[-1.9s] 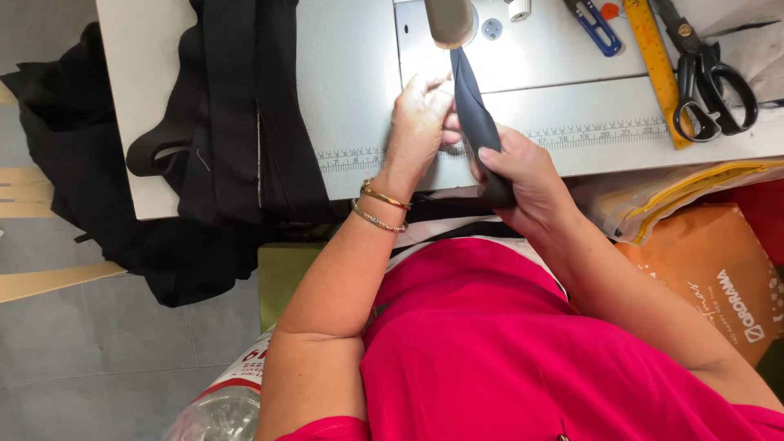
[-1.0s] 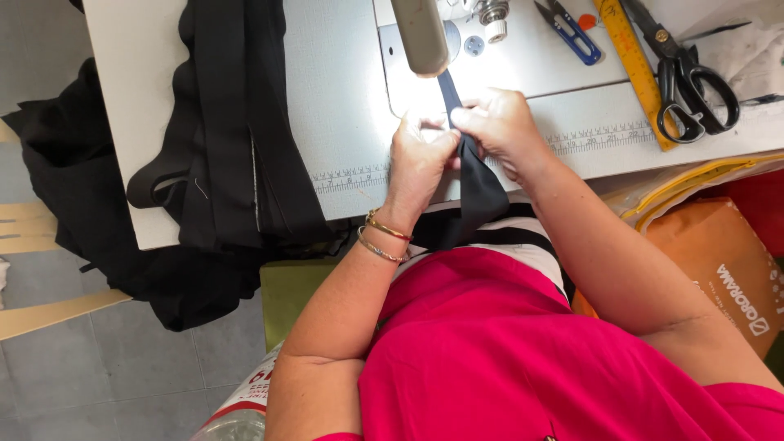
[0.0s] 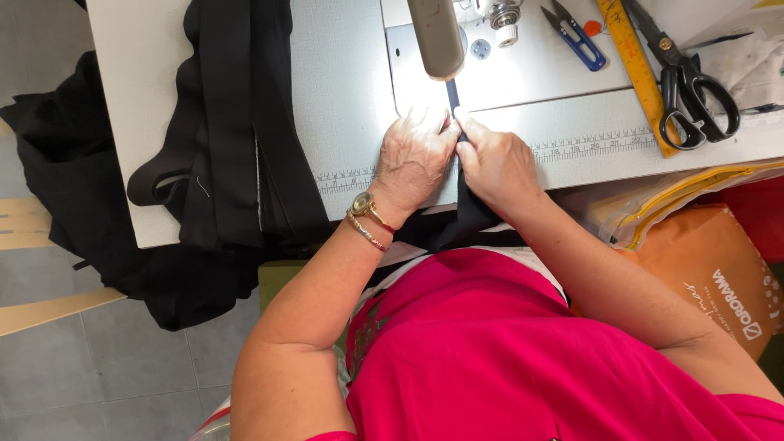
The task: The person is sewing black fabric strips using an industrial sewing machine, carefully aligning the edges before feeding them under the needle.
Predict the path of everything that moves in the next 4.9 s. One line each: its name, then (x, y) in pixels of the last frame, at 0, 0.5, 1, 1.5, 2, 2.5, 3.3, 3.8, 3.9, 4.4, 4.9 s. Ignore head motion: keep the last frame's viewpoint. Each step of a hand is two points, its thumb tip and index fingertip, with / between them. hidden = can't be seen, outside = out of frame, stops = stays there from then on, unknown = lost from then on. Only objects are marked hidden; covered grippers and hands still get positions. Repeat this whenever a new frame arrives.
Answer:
black fabric strip: (467, 184) (465, 190) (461, 185) (462, 163) (458, 139) (468, 152) (467, 156) (463, 159) (461, 167) (457, 175) (453, 182)
left hand: (454, 133)/(456, 126) (447, 136)/(447, 140) (444, 126)/(439, 132) (437, 93)/(428, 71) (425, 109)/(442, 84) (453, 107)/(431, 80) (464, 150)/(448, 138) (453, 84)/(447, 88) (452, 117)/(458, 110) (449, 134)/(448, 136) (440, 134)/(439, 139)
right hand: (459, 142)/(459, 121) (458, 145)/(455, 144) (454, 134)/(464, 145) (455, 105)/(465, 115) (458, 155)/(465, 111) (480, 166)/(480, 133) (461, 116)/(458, 104) (456, 126)/(460, 84) (461, 122)/(461, 82) (458, 138)/(449, 123) (451, 136)/(460, 149)

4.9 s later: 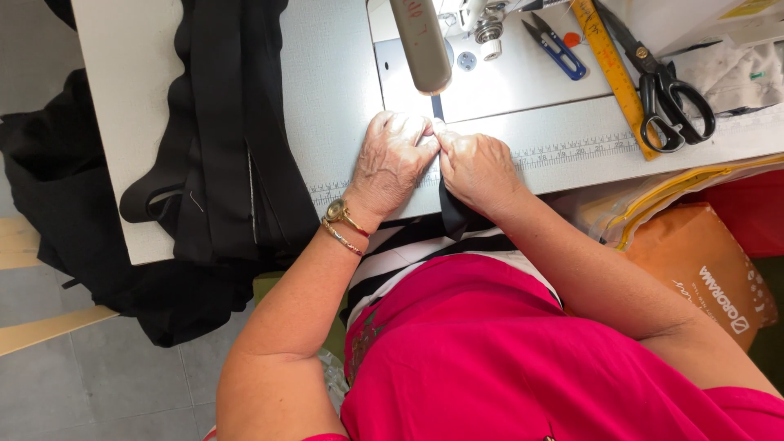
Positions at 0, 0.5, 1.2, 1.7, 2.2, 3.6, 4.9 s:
black fabric strip: (446, 190) (451, 179) (455, 151) (452, 145) (447, 148) (448, 154) (443, 132)
left hand: (433, 143)/(431, 148) (434, 118)/(424, 123) (405, 119)/(410, 82) (442, 107)/(420, 84) (440, 109)/(424, 104) (446, 149)/(430, 144) (435, 150)/(444, 143)
right hand: (442, 145)/(451, 157) (442, 118)/(456, 136) (457, 155)/(457, 125) (461, 164)/(453, 149) (453, 114)/(453, 126) (447, 129)/(445, 121) (446, 152)/(443, 148)

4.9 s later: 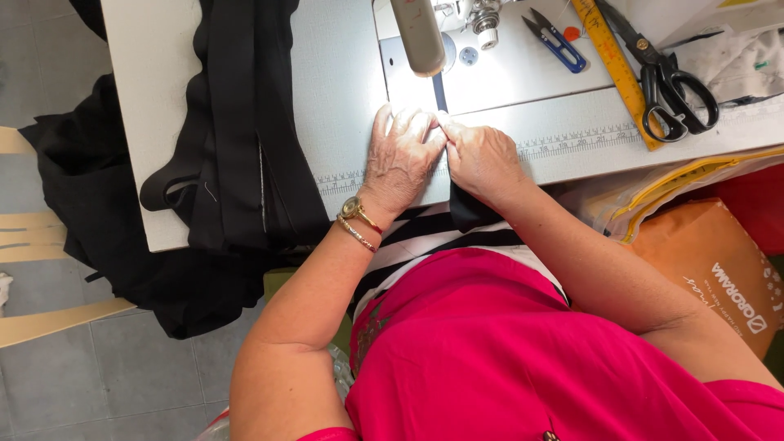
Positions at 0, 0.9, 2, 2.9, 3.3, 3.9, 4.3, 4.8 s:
black fabric strip: (443, 123) (464, 177) (458, 136) (457, 143) (468, 169) (465, 171) (462, 165) (464, 158)
left hand: (437, 139)/(445, 132) (439, 114)/(443, 104) (450, 109)/(425, 82) (451, 146)/(431, 125) (457, 157)/(440, 139) (462, 172)/(442, 153) (461, 172)/(447, 168) (429, 99)/(436, 94)
right hand: (447, 142)/(444, 139) (448, 117)/(462, 135) (473, 157)/(468, 129) (468, 130)/(468, 144) (490, 212)/(492, 179) (484, 221)/(473, 200) (461, 148)/(460, 133) (468, 174)/(462, 124)

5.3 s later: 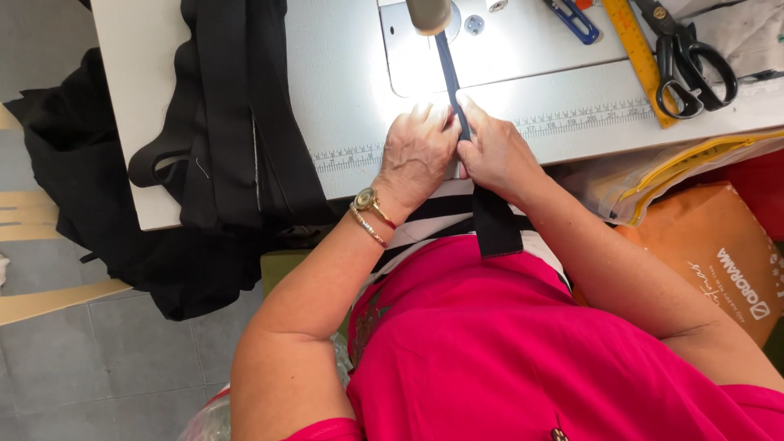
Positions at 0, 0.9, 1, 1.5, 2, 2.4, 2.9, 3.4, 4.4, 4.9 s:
black fabric strip: (464, 130) (449, 101) (449, 98) (467, 152) (458, 116) (457, 127) (470, 165) (466, 133) (465, 107) (462, 105)
left hand: (450, 131)/(454, 126) (445, 129)/(445, 130) (444, 129)/(444, 130) (444, 94)/(440, 101) (443, 94)/(446, 92) (444, 106)/(446, 106) (436, 99)/(437, 102) (425, 58)/(417, 51) (453, 71)/(430, 51) (446, 81)/(425, 62)
right hand: (461, 145)/(456, 97) (454, 143)/(456, 141) (453, 141)/(454, 140) (451, 106)/(447, 105) (462, 112)/(455, 84) (459, 108)/(449, 101) (449, 100)/(462, 118) (446, 80)/(455, 83) (471, 115)/(460, 117) (472, 118)/(471, 123)

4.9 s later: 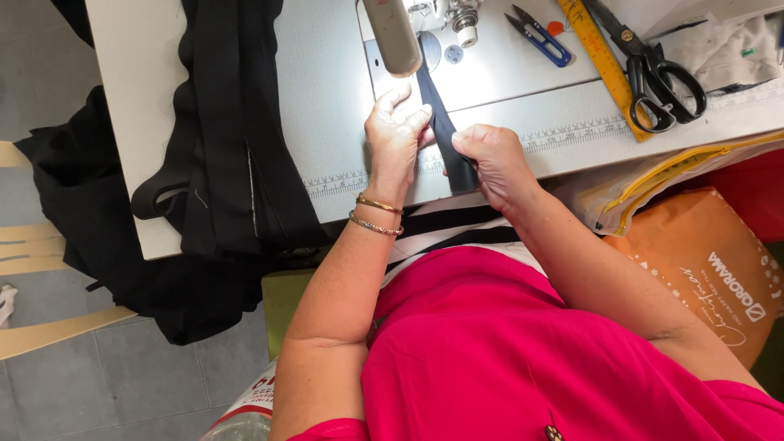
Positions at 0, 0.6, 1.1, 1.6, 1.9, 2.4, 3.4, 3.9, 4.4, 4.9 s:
black fabric strip: (443, 127) (442, 123) (441, 123) (439, 125) (438, 125) (437, 126) (432, 127) (433, 126) (427, 122) (436, 122)
left hand: (427, 106)/(407, 89) (441, 131)/(422, 118) (437, 141)/(430, 126) (444, 154)/(429, 132) (448, 173)/(434, 146) (444, 186)/(443, 156) (437, 194)/(434, 170) (439, 181)/(435, 168) (441, 183)/(432, 184) (407, 96)/(420, 83)
right hand: (453, 140)/(452, 144) (458, 138)/(457, 155) (453, 165)/(453, 173) (453, 179)/(449, 167) (453, 184)/(452, 167) (456, 188)/(452, 166) (453, 196)/(447, 180) (446, 213)/(438, 197) (432, 171)/(420, 150) (438, 168)/(431, 153)

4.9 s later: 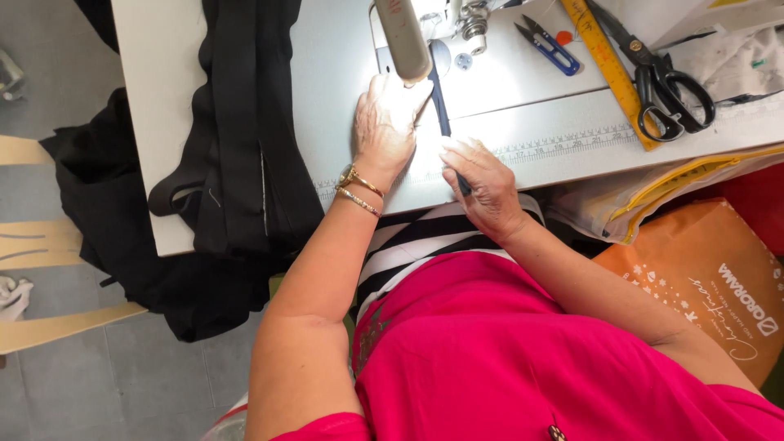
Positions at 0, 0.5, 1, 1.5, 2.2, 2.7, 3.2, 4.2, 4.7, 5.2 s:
black fabric strip: (445, 125) (444, 129) (444, 133) (444, 129) (437, 126) (431, 125) (433, 124) (439, 91) (442, 85) (440, 91)
left hand: (417, 99)/(429, 86) (438, 138)/(440, 138) (438, 157)/(448, 153) (428, 133)/(440, 135) (433, 117)/(438, 116) (416, 102)/(413, 105) (405, 72)/(426, 61) (430, 93)/(420, 90) (438, 74)/(418, 65) (435, 80)/(420, 67)
right hand: (446, 169)/(439, 154) (436, 178)/(433, 164) (438, 177)/(436, 167) (435, 178)/(435, 164) (421, 174)/(422, 158) (426, 148)/(425, 134) (434, 130)/(417, 102) (446, 119)/(447, 111) (451, 115)/(449, 100) (445, 119)/(443, 106)

